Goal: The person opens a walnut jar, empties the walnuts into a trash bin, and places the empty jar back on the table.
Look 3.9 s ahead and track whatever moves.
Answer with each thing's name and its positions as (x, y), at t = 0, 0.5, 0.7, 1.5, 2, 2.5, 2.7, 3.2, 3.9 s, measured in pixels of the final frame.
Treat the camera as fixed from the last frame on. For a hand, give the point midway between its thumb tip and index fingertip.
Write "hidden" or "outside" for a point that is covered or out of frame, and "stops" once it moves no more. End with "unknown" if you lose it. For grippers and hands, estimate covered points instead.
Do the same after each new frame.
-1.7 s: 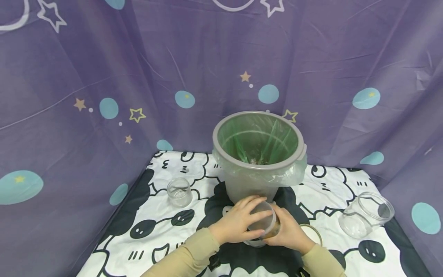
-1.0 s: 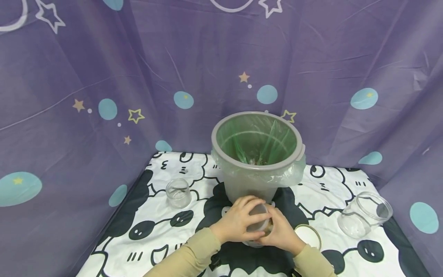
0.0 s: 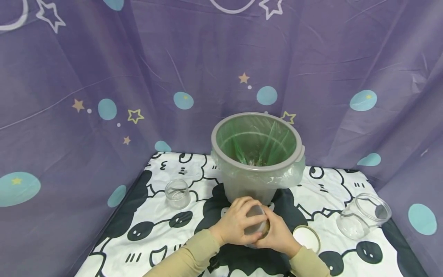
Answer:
translucent plastic screw lid: (254, 221) (252, 214) (253, 216) (247, 225) (247, 224) (248, 223) (248, 224) (249, 226) (248, 228)
left hand: (260, 225) (260, 215) (259, 221) (249, 234) (250, 231) (253, 221) (253, 218) (254, 230) (249, 233)

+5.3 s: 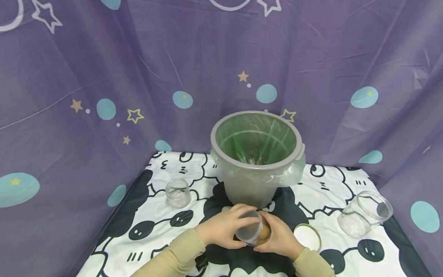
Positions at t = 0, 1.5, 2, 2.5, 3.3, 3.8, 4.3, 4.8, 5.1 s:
clear plastic jar: (260, 232) (257, 234) (257, 234) (257, 229) (274, 221) (286, 220) (288, 222) stops
translucent plastic screw lid: (248, 227) (246, 230) (245, 230) (242, 226) (210, 208) (214, 216) (217, 219) (212, 221) (212, 222)
bunch of walnuts: (264, 232) (261, 234) (260, 235) (258, 229) (274, 218) (285, 217) (287, 219) stops
left hand: (249, 233) (246, 239) (245, 236) (242, 226) (211, 207) (213, 216) (216, 218) (209, 219) (208, 219)
right hand: (250, 229) (248, 232) (248, 233) (250, 231) (268, 221) (279, 220) stops

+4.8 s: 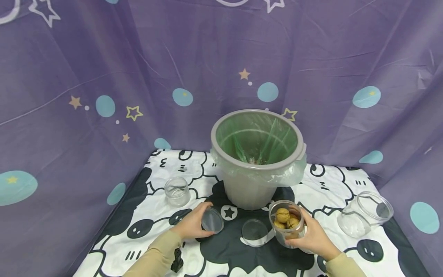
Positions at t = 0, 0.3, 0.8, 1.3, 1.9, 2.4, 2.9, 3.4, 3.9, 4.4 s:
clear plastic jar: (287, 223) (287, 223) (286, 223) (286, 223) (286, 224) (287, 224) (286, 224) (287, 223) (289, 219) (310, 205)
bunch of walnuts: (287, 219) (286, 220) (285, 220) (285, 220) (286, 220) (286, 221) (285, 220) (285, 219) (287, 216) (310, 203)
left hand: (209, 218) (207, 218) (207, 222) (207, 218) (200, 202) (197, 178) (205, 154) (229, 151) (235, 156) (235, 156)
right hand: (281, 223) (280, 223) (280, 224) (280, 223) (280, 224) (281, 225) (279, 224) (280, 224) (282, 220) (304, 206)

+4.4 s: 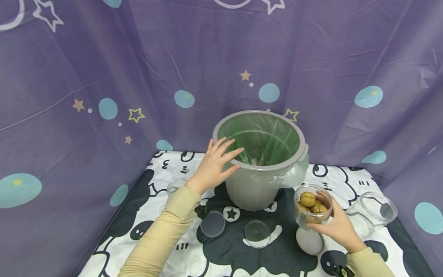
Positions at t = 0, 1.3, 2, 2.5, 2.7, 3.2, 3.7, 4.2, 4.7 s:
clear plastic jar: (313, 206) (321, 141) (307, 132) (302, 130) (302, 130) (300, 130) (298, 131) stops
bunch of walnuts: (312, 204) (320, 145) (312, 138) (307, 137) (307, 136) (302, 137) (299, 139) stops
right hand: (306, 207) (316, 145) (306, 134) (302, 131) (301, 131) (298, 131) (296, 131) (294, 131) (293, 131)

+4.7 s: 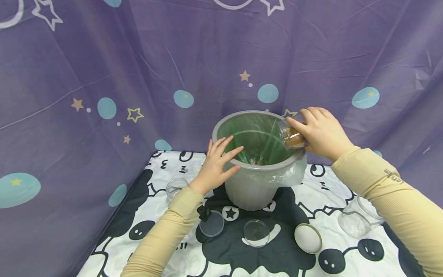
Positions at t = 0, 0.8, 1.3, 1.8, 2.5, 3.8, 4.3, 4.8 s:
clear plastic jar: (294, 132) (291, 132) (292, 131) (296, 129) (295, 131) (301, 132) (309, 133) (319, 139)
bunch of walnuts: (295, 139) (293, 141) (291, 138) (286, 139) (292, 139) hidden hidden hidden
right hand: (292, 131) (289, 129) (290, 129) (293, 127) (292, 130) (300, 131) (308, 134) (316, 141)

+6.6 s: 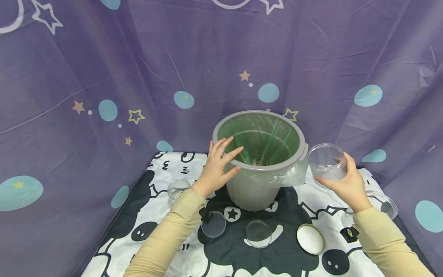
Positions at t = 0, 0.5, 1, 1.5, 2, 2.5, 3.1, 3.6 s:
clear plastic jar: (327, 164) (325, 174) (323, 178) (322, 180) (319, 182) (318, 186) (316, 192) hidden
right hand: (324, 165) (322, 172) (321, 177) (319, 179) (316, 181) (315, 185) (314, 192) unknown

